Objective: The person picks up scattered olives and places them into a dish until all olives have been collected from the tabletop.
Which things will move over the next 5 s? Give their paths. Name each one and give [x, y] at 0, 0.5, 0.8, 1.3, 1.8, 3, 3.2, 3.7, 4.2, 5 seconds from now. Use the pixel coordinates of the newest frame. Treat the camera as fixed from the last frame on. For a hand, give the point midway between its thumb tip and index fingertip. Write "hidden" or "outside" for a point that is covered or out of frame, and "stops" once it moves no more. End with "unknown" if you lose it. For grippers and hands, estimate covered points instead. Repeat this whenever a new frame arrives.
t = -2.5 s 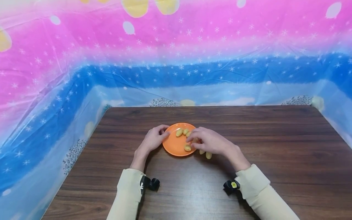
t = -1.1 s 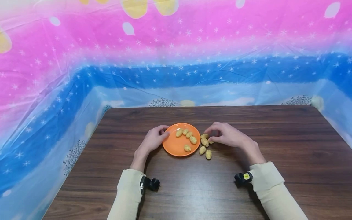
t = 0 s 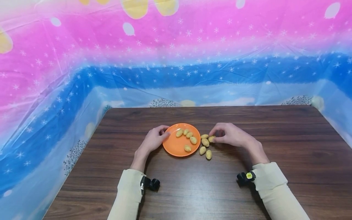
yellow-green olive: [212, 139] [210, 138] [206, 139] [200, 141] [195, 141] [191, 146] stops
right hand: [206, 137] [203, 136] [201, 137] [194, 139] [190, 139] [185, 145] [186, 146] [191, 138] [195, 135] [200, 135]

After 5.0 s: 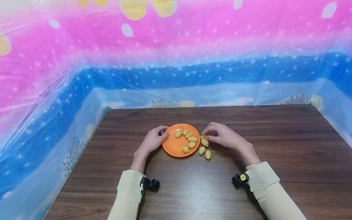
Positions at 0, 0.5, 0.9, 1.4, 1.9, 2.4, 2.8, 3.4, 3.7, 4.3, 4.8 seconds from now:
yellow-green olive: [203, 137] [204, 137] [204, 138] [205, 137] [205, 137] [204, 135] [202, 134] [194, 135] [189, 135] [177, 135] [172, 137]
right hand: [199, 135] [201, 136] [201, 135] [201, 135] [201, 136] [200, 134] [197, 133] [190, 134] [184, 134] [173, 134] [169, 136]

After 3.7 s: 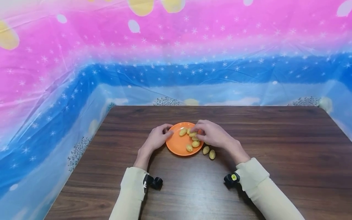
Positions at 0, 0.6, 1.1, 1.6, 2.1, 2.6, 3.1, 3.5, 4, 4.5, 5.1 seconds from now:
yellow-green olive: [193, 134] [181, 134] [175, 136] stops
right hand: [188, 133] [177, 133] [173, 134] [174, 134] [182, 133] [189, 133] [194, 135] [200, 137] [203, 139] stops

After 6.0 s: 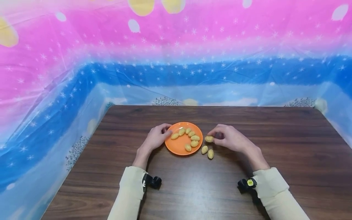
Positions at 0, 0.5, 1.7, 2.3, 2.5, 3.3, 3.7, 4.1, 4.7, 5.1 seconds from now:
yellow-green olive: [210, 139] [207, 137] [190, 134] [185, 135] stops
right hand: [205, 137] [204, 135] [186, 133] [182, 134] [181, 134] [185, 133] [190, 135] [195, 138] [199, 143] [198, 145]

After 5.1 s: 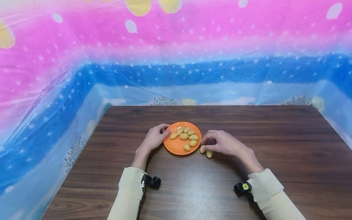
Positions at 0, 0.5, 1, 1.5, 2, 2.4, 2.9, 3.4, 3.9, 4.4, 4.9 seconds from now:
yellow-green olive: [203, 149] [203, 149] [203, 149] [201, 148] [198, 147] [194, 143] [185, 140] [178, 138] stops
right hand: [197, 145] [198, 145] [198, 146] [196, 145] [193, 143] [189, 140] [180, 136] [173, 136] [170, 138] [172, 137] [178, 136]

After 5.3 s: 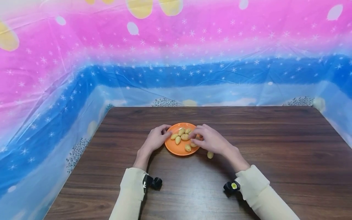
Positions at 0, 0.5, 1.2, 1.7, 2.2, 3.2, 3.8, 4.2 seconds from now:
yellow-green olive: [210, 155] [210, 155] [210, 155] [210, 155] [211, 155] [206, 149] [198, 144] [194, 142]
right hand: [186, 139] [193, 142] [199, 147] [203, 148] [204, 151] [199, 147] [193, 142] [187, 140]

